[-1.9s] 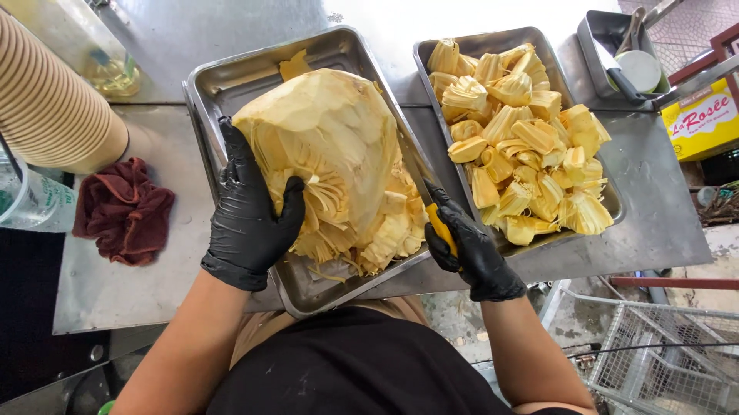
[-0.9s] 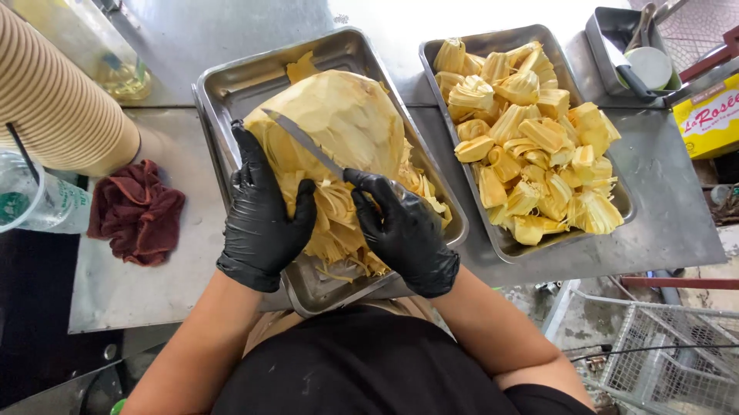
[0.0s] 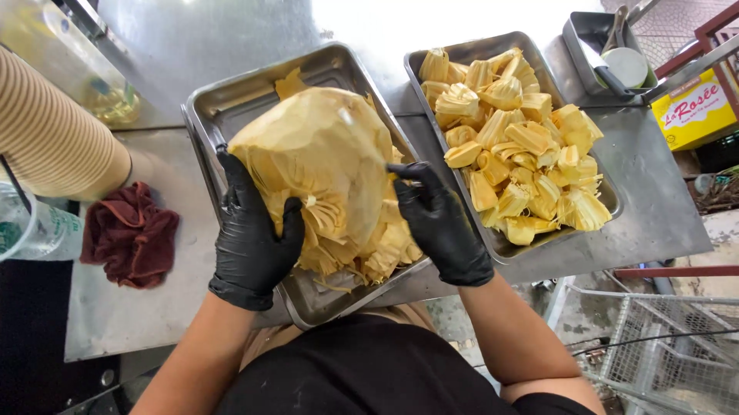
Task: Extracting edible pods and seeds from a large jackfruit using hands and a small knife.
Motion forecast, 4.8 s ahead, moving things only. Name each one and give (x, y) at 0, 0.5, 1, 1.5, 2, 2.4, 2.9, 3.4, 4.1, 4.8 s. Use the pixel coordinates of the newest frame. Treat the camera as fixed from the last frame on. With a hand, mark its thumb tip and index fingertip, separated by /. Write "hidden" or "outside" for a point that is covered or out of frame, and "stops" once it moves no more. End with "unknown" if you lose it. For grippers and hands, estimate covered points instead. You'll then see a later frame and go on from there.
small yellow-handled knife: (379, 161) (417, 187) (418, 197) (419, 194) (445, 214) (438, 204) (444, 209) (399, 200) (338, 193) (346, 186)
left hand: (297, 208)/(220, 155) (294, 206)/(220, 150) (292, 203)/(221, 145) (316, 257)/(292, 220) (386, 245)/(367, 216) (405, 233)/(410, 170) (401, 232)/(419, 211) (355, 244)/(335, 222) (309, 227)/(309, 216) (312, 232)/(312, 225)
right hand: (395, 192)/(391, 175) (434, 206)/(417, 190) (435, 216)/(417, 201) (433, 221)/(425, 194) (438, 267)/(429, 231) (443, 222)/(456, 197) (452, 234)/(471, 202) (416, 233)/(414, 207) (365, 227)/(356, 205) (375, 219)/(369, 197)

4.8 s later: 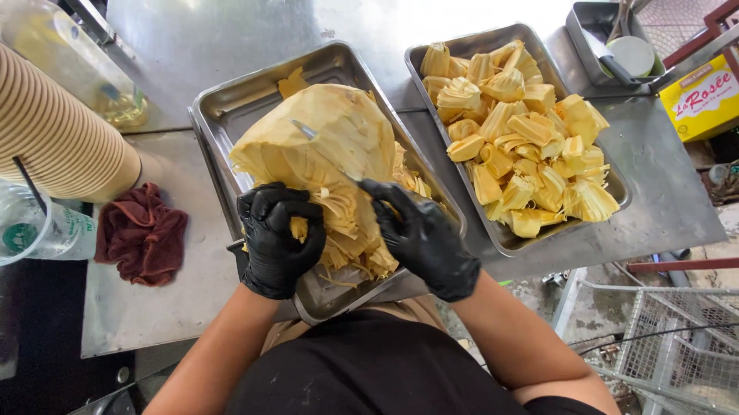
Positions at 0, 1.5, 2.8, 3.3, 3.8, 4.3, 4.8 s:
large peeled jackfruit: (319, 164) (321, 160) (321, 164) (333, 165) (301, 165) (305, 159) (329, 167)
small yellow-handled knife: (344, 171) (386, 131) (384, 100) (421, 172) (426, 190) stops
left hand: (314, 219)/(313, 212) (310, 219)/(306, 214) (305, 222)/(298, 205) (327, 137)/(270, 73) (280, 161)/(239, 105) (288, 161)/(242, 110) (347, 185)/(344, 142)
right hand: (376, 204)/(369, 182) (397, 159)/(394, 141) (374, 129)/(380, 88) (408, 185)/(420, 164) (307, 223)/(311, 159) (301, 209)/(292, 154) (340, 186)/(346, 143)

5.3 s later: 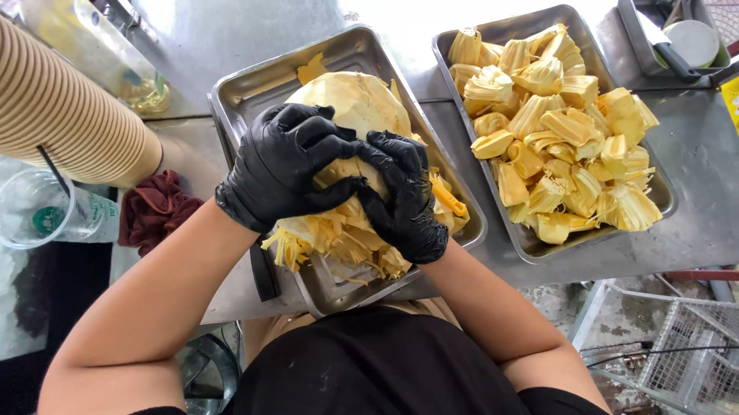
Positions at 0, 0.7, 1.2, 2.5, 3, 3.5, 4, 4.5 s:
large peeled jackfruit: (346, 161) (346, 162) (333, 163) (335, 151) (336, 189) (330, 182) (324, 177) (332, 142)
small yellow-handled knife: (442, 193) (442, 193) (442, 193) hidden hidden (437, 156) (461, 141) (433, 155)
left hand: (360, 183)/(348, 148) (340, 169)/(339, 145) (283, 119)/(278, 69) (246, 126)/(267, 109) (284, 153)/(269, 124) (249, 153)/(245, 130) (255, 144)/(244, 114) (342, 158)/(291, 66)
right hand: (357, 187)/(361, 144) (358, 189)/(360, 145) (360, 178)/(352, 137) (411, 114)/(381, 109) (417, 106)/(403, 87) (446, 173)/(451, 157) (464, 165)/(463, 155) (444, 179)/(447, 154)

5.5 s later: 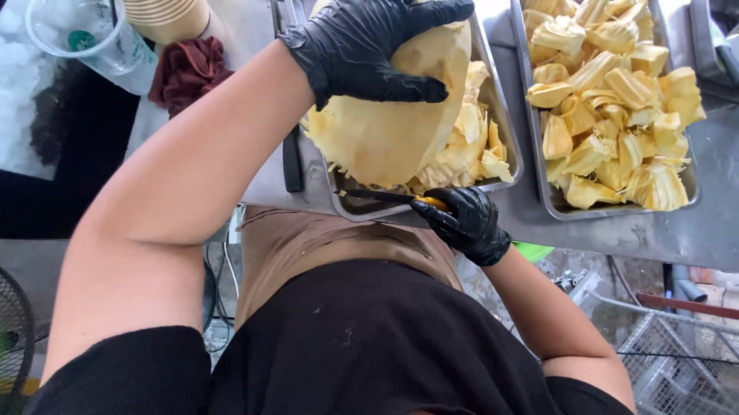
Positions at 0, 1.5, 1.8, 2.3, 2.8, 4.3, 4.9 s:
large peeled jackfruit: (390, 98) (387, 89) (390, 82) (394, 82) (393, 83) (389, 79) (388, 79)
small yellow-handled knife: (404, 198) (398, 185) (405, 181) (407, 176) (399, 176) (400, 169) (412, 142)
left hand: (435, 92)/(462, 3) (447, 51)/outside (451, 43)/outside (455, 48)/outside (452, 49)/outside (450, 33)/outside (446, 35)/outside
right hand: (423, 209)/(422, 199) (426, 200)/(402, 187) (427, 197)/(408, 184) (435, 196)/(411, 179) (432, 197)/(408, 180) (430, 192)/(412, 168) (447, 170)/(433, 145)

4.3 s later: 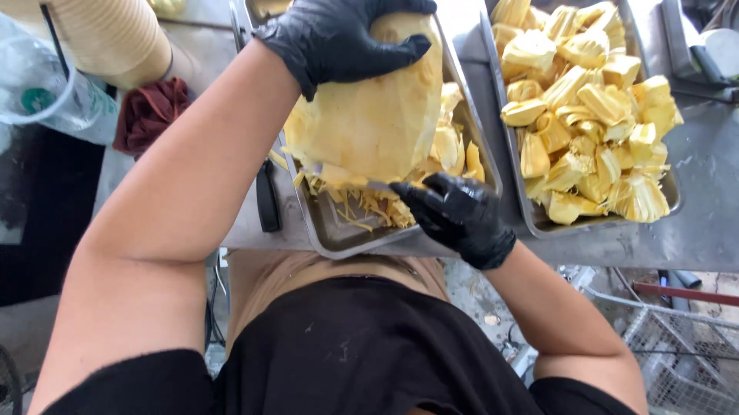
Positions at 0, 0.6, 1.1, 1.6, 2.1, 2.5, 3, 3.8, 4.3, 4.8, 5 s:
large peeled jackfruit: (365, 101) (363, 102) (364, 102) (367, 104) (363, 106) (360, 106) (360, 112) (355, 98) (351, 116) stops
small yellow-handled knife: (387, 187) (395, 160) (374, 187) (392, 174) (393, 152) (383, 140) (410, 130) (426, 131) (409, 116) (400, 92) (418, 83)
left hand: (418, 53)/(422, 10) (415, 55)/(421, 13) (417, 48)/(417, 8) (417, 54)/(419, 9) (415, 57)/(420, 17) (413, 62)/(422, 18) (397, 24)/(412, 11) (386, 210)/(413, 178) (381, 223)/(409, 194) stops
right hand: (419, 206)/(398, 185) (433, 183)/(416, 162) (410, 204)/(389, 183) (429, 194)/(411, 170) (426, 171)/(410, 150) (422, 164)/(405, 142) (440, 152)/(427, 132) (448, 154)/(437, 135) (436, 130)/(425, 111) (430, 114)/(422, 94) (438, 102)/(435, 85)

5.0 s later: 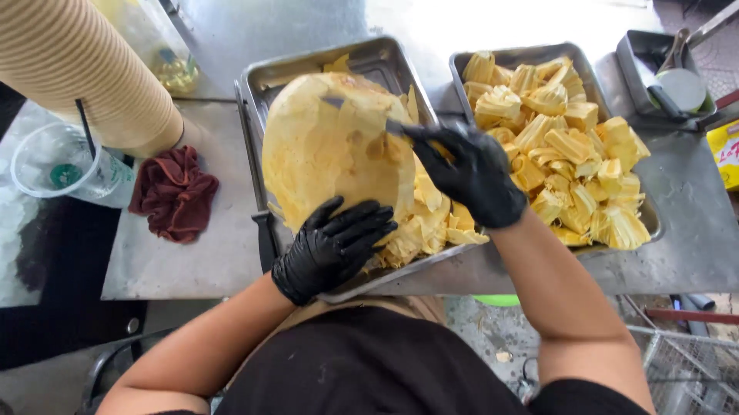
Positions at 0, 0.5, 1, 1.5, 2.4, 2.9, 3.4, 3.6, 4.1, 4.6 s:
large peeled jackfruit: (338, 159) (345, 161) (343, 162) (340, 157) (339, 159) (339, 151) (329, 132) (338, 125) (322, 86) (312, 85)
small yellow-handled knife: (390, 124) (439, 120) (402, 158) (513, 123) (462, 159) (433, 180) hidden hidden hidden hidden
large thin slice of jackfruit rind: hidden hidden (378, 170) (471, 165) (407, 221) stops
left hand: (369, 255)/(393, 223) (366, 260)/(394, 236) (368, 231)/(327, 174) (321, 221)/(287, 180) (345, 216)/(330, 193) (347, 218)/(306, 186) (350, 197)/(299, 165) (332, 170)/(283, 129) (360, 36)/outside (346, 24)/outside
right hand: (409, 140)/(405, 125) (432, 146)/(439, 124) (373, 201)/(407, 146) (469, 165)/(479, 153) (395, 209)/(409, 162) (371, 221)/(354, 189) (382, 197)/(356, 171) (388, 192)/(360, 168) (341, 135)/(338, 71) (301, 122)/(320, 60)

